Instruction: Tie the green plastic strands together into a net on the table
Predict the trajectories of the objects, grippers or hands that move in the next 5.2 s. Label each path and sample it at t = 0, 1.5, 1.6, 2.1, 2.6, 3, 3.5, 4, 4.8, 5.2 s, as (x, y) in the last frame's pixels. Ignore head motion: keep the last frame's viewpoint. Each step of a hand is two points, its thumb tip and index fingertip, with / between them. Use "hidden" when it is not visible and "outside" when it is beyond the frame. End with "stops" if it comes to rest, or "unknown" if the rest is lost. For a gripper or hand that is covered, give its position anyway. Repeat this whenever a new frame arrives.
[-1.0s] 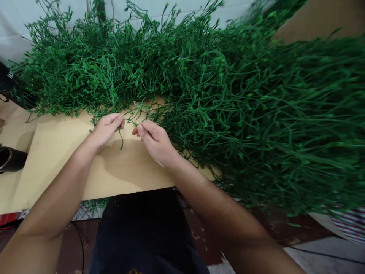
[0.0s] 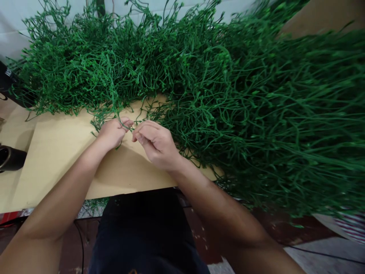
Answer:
right hand: (137, 136)/(137, 146) (136, 117)/(149, 131) (136, 118)/(152, 133) (141, 140)/(157, 154) (213, 86)/(220, 97) (164, 110)/(170, 97) (140, 118)/(144, 126) (140, 112)/(146, 126) (134, 120)/(139, 129) (144, 111)/(147, 122)

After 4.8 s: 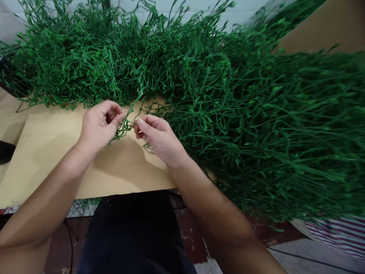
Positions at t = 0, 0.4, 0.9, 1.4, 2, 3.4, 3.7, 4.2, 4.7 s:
left hand: (125, 113)/(120, 115) (131, 120)/(127, 121) (131, 119)/(129, 126) (139, 123)/(128, 133) (123, 123)/(125, 129) (129, 120)/(124, 128) (122, 114)/(121, 123) (127, 117)/(124, 125) (124, 125)/(123, 131)
right hand: (135, 119)/(138, 128) (145, 111)/(146, 122) (141, 115)/(141, 122) (129, 130)/(131, 131) (134, 135)/(140, 145) (134, 123)/(136, 129) (136, 119)/(140, 130) (152, 106)/(150, 121) (144, 120)/(143, 135)

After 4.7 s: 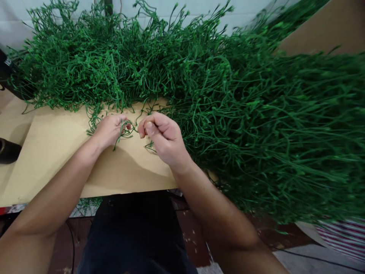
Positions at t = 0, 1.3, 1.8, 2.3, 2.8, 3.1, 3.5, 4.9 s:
small bunch of green plastic strands: (122, 126) (113, 127) (113, 127) (117, 127) (121, 125) (95, 118) (109, 124) (115, 124)
left hand: (126, 126)/(125, 132) (113, 101)/(116, 117) (121, 103)/(123, 118) (125, 103)/(126, 118) (132, 114)/(127, 125) (97, 102)/(98, 110) (118, 103)/(116, 116) (119, 102)/(113, 116)
right hand: (144, 121)/(144, 136) (139, 145)/(136, 155) (177, 109)/(174, 124) (184, 109)/(196, 87) (128, 128)/(137, 137) (113, 172)/(127, 183) (218, 86)/(222, 73) (125, 142)/(139, 153)

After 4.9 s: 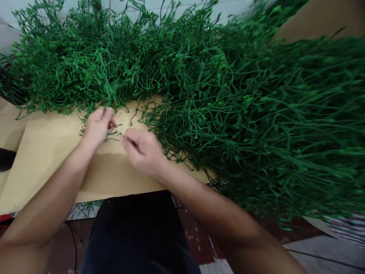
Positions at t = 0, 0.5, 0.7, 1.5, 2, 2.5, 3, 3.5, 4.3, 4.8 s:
small bunch of green plastic strands: (108, 126) (87, 125) (90, 128) (114, 120) (112, 119) (108, 120) (107, 121) (105, 121) (98, 121) (107, 124)
left hand: (111, 103)/(106, 118) (62, 76)/(84, 100) (60, 79)/(86, 102) (119, 116)/(117, 119) (117, 121)/(114, 121) (114, 110)/(108, 125) (114, 112)/(106, 126) (113, 110)/(105, 123) (97, 94)/(108, 111) (111, 102)/(116, 113)
right hand: (117, 145)/(132, 156) (231, 81)/(234, 67) (201, 98)/(205, 77) (111, 116)/(119, 123) (122, 105)/(130, 117) (109, 117)/(117, 124) (104, 122)/(116, 130) (113, 121)/(118, 133) (218, 86)/(235, 65) (104, 127)/(112, 126)

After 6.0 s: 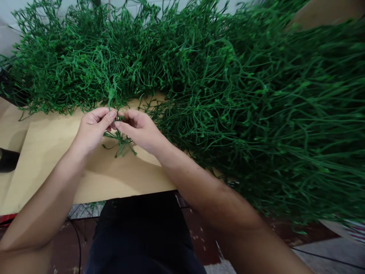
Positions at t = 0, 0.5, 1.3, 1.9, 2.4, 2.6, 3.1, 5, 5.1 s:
small bunch of green plastic strands: (116, 128) (112, 127) (118, 127) (116, 128) (114, 129) (85, 121) (119, 129) (107, 123) (110, 123)
left hand: (121, 109)/(117, 122) (113, 104)/(108, 117) (125, 117)/(115, 126) (121, 116)/(110, 129) (111, 113)/(107, 122) (79, 102)/(80, 111) (125, 120)/(117, 127) (109, 106)/(107, 114) (112, 109)/(110, 116)
right hand: (112, 125)/(122, 126) (120, 117)/(122, 129) (121, 114)/(126, 125) (119, 123)/(131, 131) (116, 137)/(135, 142) (114, 147)/(131, 155) (117, 122)/(129, 128) unknown

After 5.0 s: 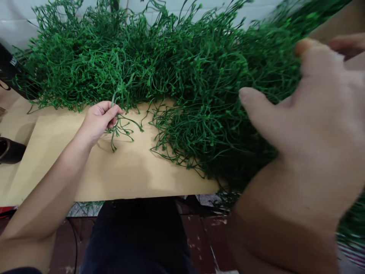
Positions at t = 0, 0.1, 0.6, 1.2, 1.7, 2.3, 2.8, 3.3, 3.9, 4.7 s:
small bunch of green plastic strands: (117, 122) (121, 123) (121, 126) (127, 129) (129, 130) (122, 129) (98, 117) (107, 126) (111, 129) (128, 123)
left hand: (121, 105)/(119, 113) (124, 109)/(122, 115) (131, 114)/(124, 119) (133, 118)/(129, 126) (136, 120)/(129, 130) (128, 117)/(122, 126) (103, 104)/(102, 112) (114, 100)/(110, 112) (114, 97)/(114, 111) (134, 116)/(129, 126)

